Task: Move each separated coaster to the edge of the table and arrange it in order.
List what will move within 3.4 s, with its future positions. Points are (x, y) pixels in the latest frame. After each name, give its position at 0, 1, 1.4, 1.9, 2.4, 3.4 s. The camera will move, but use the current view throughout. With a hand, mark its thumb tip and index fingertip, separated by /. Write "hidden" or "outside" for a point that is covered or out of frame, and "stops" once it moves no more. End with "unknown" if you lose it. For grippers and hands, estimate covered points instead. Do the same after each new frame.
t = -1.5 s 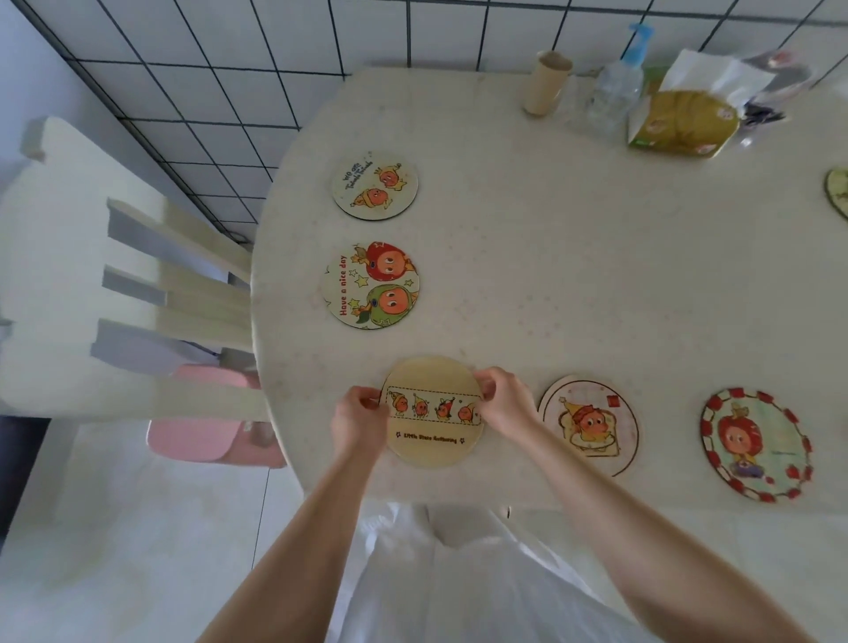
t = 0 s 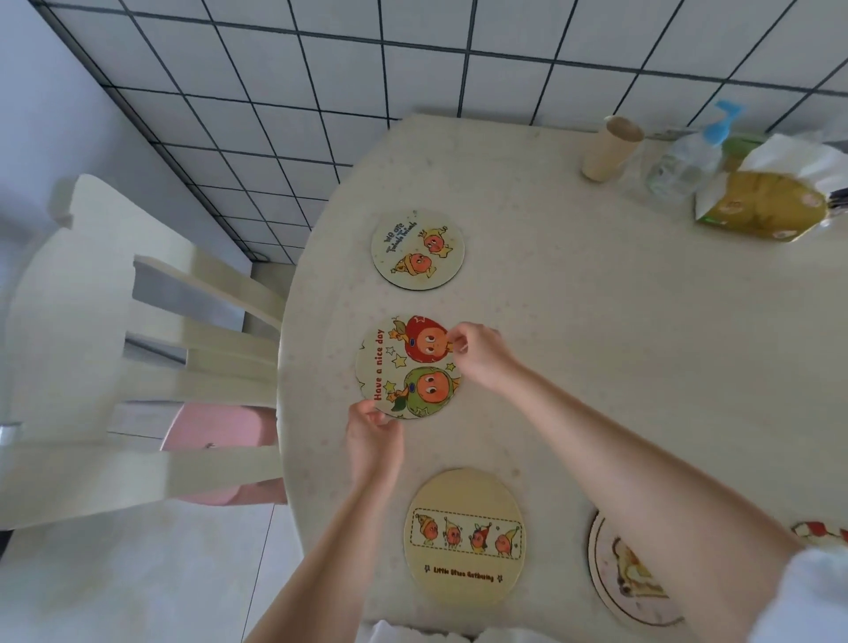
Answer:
"Have a nice day" apple coaster: (408, 367) (412, 374) (413, 380) (413, 384) stops
left hand: (389, 427)/(379, 406) (362, 367)/(360, 359) (369, 365)/(363, 348) (367, 368)/(365, 357) (368, 320)/(369, 297) (383, 263)/(376, 242)
right hand: (461, 350)/(449, 338) (456, 349)/(454, 356) (462, 388)/(460, 390) (466, 385)/(462, 385) (492, 293)/(474, 295) (450, 235)/(453, 233)

